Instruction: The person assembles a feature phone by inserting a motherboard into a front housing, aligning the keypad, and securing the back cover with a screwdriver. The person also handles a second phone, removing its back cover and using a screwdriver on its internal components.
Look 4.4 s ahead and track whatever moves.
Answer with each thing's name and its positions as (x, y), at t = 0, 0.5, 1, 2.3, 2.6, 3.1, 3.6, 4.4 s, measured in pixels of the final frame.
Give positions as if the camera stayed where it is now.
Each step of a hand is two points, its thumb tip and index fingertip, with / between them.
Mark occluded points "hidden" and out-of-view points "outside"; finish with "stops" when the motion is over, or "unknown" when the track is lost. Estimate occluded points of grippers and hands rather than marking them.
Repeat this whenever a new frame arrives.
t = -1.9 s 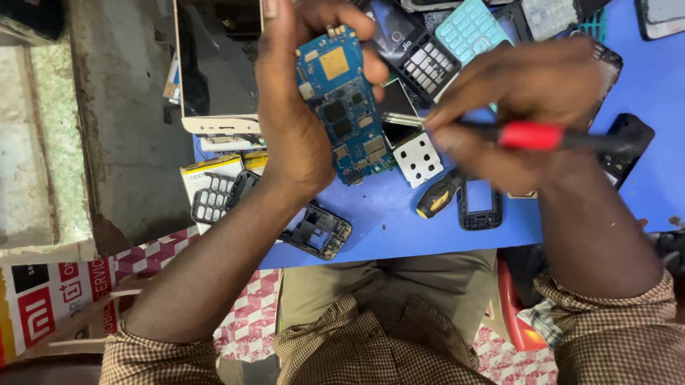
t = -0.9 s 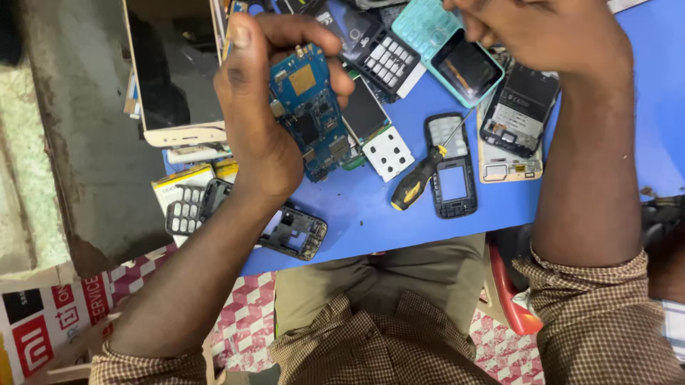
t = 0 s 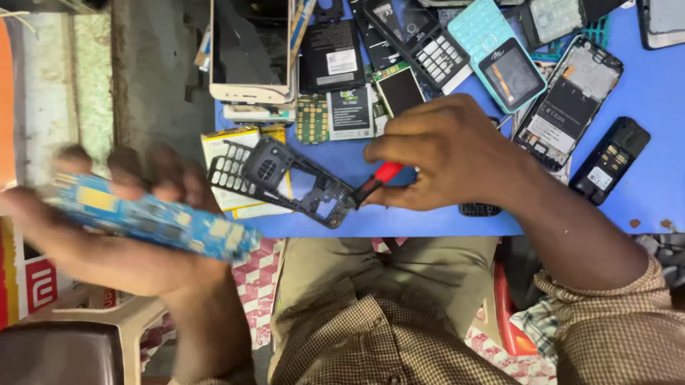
blue phone motherboard with screen and white keypad: (155, 219) (221, 260) (257, 254) (330, 213) (309, 210) (327, 234) (396, 222) (433, 202)
red and black screwdriver: (383, 174) (359, 172) (479, 206) (462, 250) (421, 233) (422, 267) (475, 253) (509, 246)
black phone back housing frame: (301, 183) (329, 174) (411, 168) (412, 197) (384, 188) (379, 195) stops
left hand: (25, 212)/(110, 181) (137, 246)/(174, 232) (219, 237)/(207, 214) (338, 233)/(319, 201) (321, 230)/(296, 202) (338, 250)/(316, 220) (266, 232)/(239, 202) (219, 202)/(187, 165)
right hand: (375, 193)/(383, 156) (346, 236)/(363, 153) (416, 207)/(475, 175) (403, 235)/(446, 221) (379, 225)/(420, 213) (388, 286)/(398, 251) (438, 254)/(438, 242) (469, 241)/(471, 232)

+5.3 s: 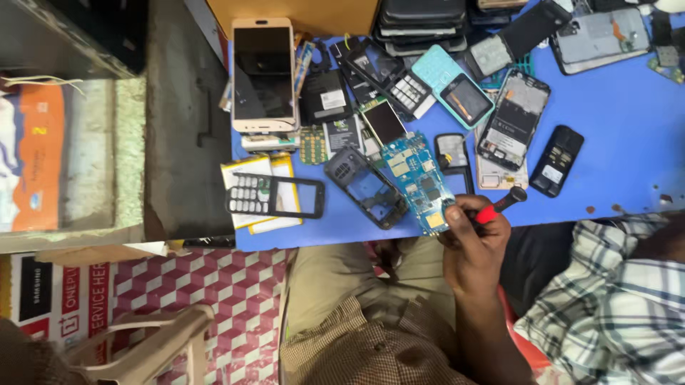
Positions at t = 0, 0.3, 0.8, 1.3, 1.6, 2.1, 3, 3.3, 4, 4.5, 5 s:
blue phone motherboard with screen and white keypad: (420, 184) (422, 181) (426, 182) (432, 169) (447, 174) (443, 179) (450, 162) (440, 159) (432, 156) (429, 156) (429, 161)
red and black screwdriver: (487, 214) (488, 214) (492, 213) (488, 208) (516, 207) (514, 211) (513, 196) (501, 196) (486, 199) (485, 199) (491, 198)
black phone back housing frame: (366, 188) (366, 188) (366, 188) (366, 188) (366, 188) (364, 184) (321, 187) (330, 244) (357, 192) (357, 192) (330, 201)
left hand: (215, 210)/(185, 175) (209, 216)/(175, 183) (223, 214)/(189, 182) (285, 220)/(259, 191) (340, 202)/(343, 153) (333, 185)/(337, 153) (292, 139)/(274, 106) (322, 186)/(312, 153) (303, 166)/(315, 135) (304, 166)/(311, 128) (296, 168)/(290, 135)
right hand: (458, 211)/(455, 206) (458, 210)/(455, 205) (457, 209)/(454, 204) (462, 209)/(456, 192) (484, 207)/(486, 193) (487, 207)/(486, 196) (499, 197)/(489, 179) (486, 201)/(474, 178) (461, 205)/(458, 183) (461, 205)/(458, 182) (467, 203)/(460, 182)

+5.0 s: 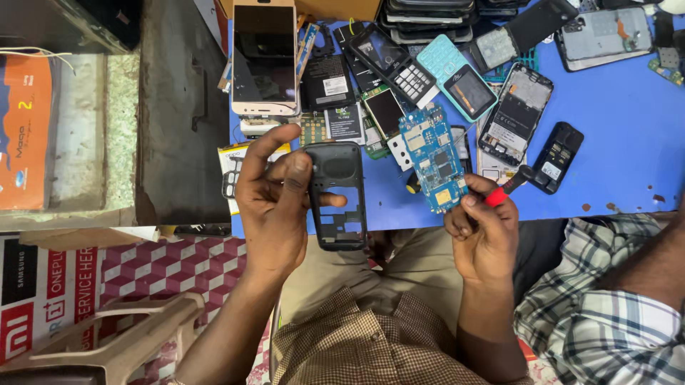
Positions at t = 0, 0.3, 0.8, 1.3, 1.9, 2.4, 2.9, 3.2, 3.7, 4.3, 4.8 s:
blue phone motherboard with screen and white keypad: (433, 158) (420, 190) (423, 201) (414, 205) (396, 217) (371, 231) (367, 236) (360, 219) (393, 221) (386, 212) (376, 210)
red and black screwdriver: (496, 197) (498, 194) (492, 169) (471, 161) (438, 163) (419, 202) (421, 230) (405, 234) (423, 222) (425, 233) (410, 252)
black phone back housing frame: (336, 197) (339, 200) (355, 218) (380, 215) (390, 216) (366, 230) (358, 236) (351, 220) (375, 219) (375, 210) (366, 209)
left hand: (302, 161)/(296, 128) (316, 167)/(311, 138) (339, 180)/(336, 147) (363, 180)/(361, 153) (374, 183)/(375, 166) (347, 179)/(364, 167) (337, 195)/(366, 158) (324, 185)/(346, 151) (350, 181)/(359, 162) (391, 219)/(358, 154) (363, 234)/(367, 153)
right hand: (471, 201)/(464, 180) (473, 191)/(465, 179) (458, 165)/(457, 154) (437, 165)/(432, 161) (431, 170)/(407, 166) (383, 226)/(385, 201) (369, 231)/(386, 209) (367, 264)/(381, 218) (423, 238)/(394, 214) (399, 250)/(399, 213) (372, 251)/(390, 218)

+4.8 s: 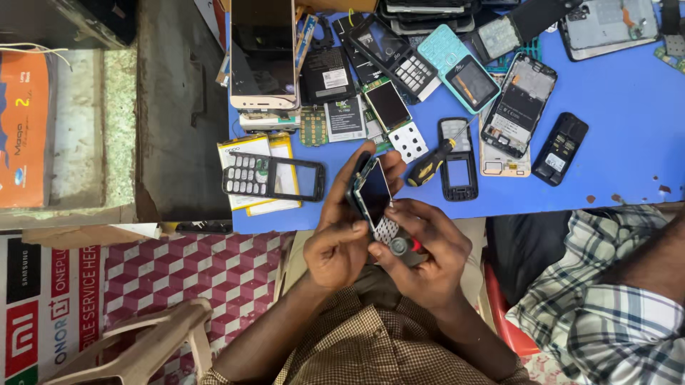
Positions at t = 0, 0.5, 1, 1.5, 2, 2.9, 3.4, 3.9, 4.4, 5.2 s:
blue phone motherboard with screen and white keypad: (377, 202) (371, 202) (368, 204) (361, 203) (359, 209) (373, 223) (376, 227) (384, 229) (399, 218) (388, 232)
red and black screwdriver: (412, 245) (397, 251) (396, 254) (397, 255) (434, 229) (434, 230) (436, 228) (442, 222) (462, 211) (452, 221)
black phone back housing frame: (367, 201) (365, 200) (365, 203) (359, 202) (357, 208) (370, 220) (374, 224) (382, 226) (398, 215) (387, 228)
left hand: (363, 227)/(367, 143) (350, 224)/(373, 147) (358, 207)/(370, 153) (351, 201)/(367, 152) (339, 193)/(368, 155) (338, 198)/(376, 184) (351, 210)/(383, 189) (368, 208)/(393, 190) (385, 214)/(389, 191) (373, 217)/(376, 208)
right hand: (373, 244)/(391, 210) (375, 238)/(386, 207) (382, 243)/(385, 209) (374, 241)/(380, 215) (390, 226)/(394, 209) (394, 236)/(396, 216) (395, 243)/(397, 221) (401, 225)/(403, 206) (421, 215)/(423, 198) (411, 234)/(418, 210)

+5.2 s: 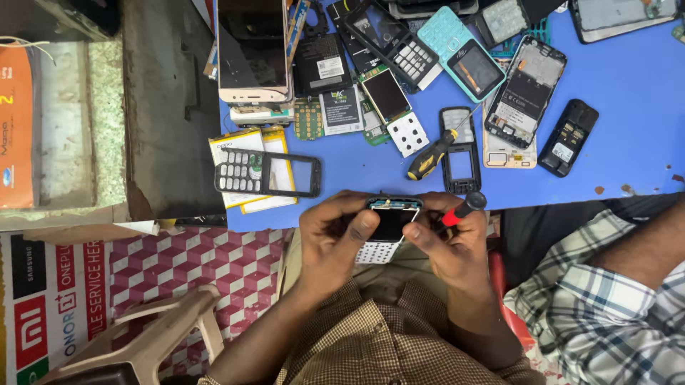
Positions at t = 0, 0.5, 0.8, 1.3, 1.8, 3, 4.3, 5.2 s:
blue phone motherboard with screen and white keypad: (386, 229) (387, 232) (387, 234) (384, 229) (378, 201) (380, 214) (388, 217) (389, 219)
red and black screwdriver: (453, 217) (449, 232) (450, 242) (454, 227) (424, 228) (436, 226) (450, 206) (450, 213)
black phone back housing frame: (385, 226) (386, 229) (386, 230) (383, 224) (375, 199) (377, 204) (385, 212) (386, 215)
left hand: (370, 215)/(374, 205) (378, 223)/(372, 210) (377, 229)/(377, 208) (379, 221)/(378, 199) (360, 209)/(356, 178) (351, 216)/(351, 184) (352, 222)/(349, 185) (361, 240)/(356, 203)
right hand: (410, 231)/(418, 206) (404, 238)/(408, 216) (399, 245)/(410, 223) (404, 231)/(419, 204) (376, 233)/(404, 192) (384, 222)/(410, 206) (409, 217)/(421, 201) (409, 218)/(425, 207)

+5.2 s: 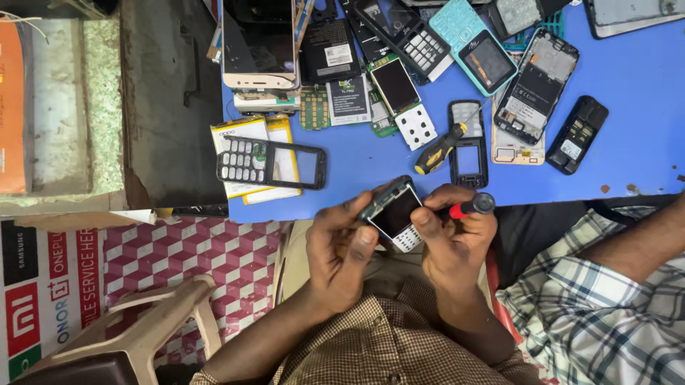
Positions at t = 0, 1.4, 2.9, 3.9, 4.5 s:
blue phone motherboard with screen and white keypad: (397, 216) (374, 195) (378, 202) (370, 194) (367, 187)
red and black screwdriver: (459, 211) (426, 248) (453, 289) (415, 273) (406, 262)
black phone back housing frame: (394, 212) (373, 193) (377, 196) (370, 190) (366, 184)
left hand: (368, 237)/(364, 199) (351, 211)/(328, 172) (336, 201)/(325, 160) (333, 201)/(319, 163) (327, 195)/(316, 157)
right hand: (416, 215)/(433, 204) (387, 230)/(409, 206) (400, 250)/(423, 217) (379, 238)/(408, 205) (380, 230)/(398, 199)

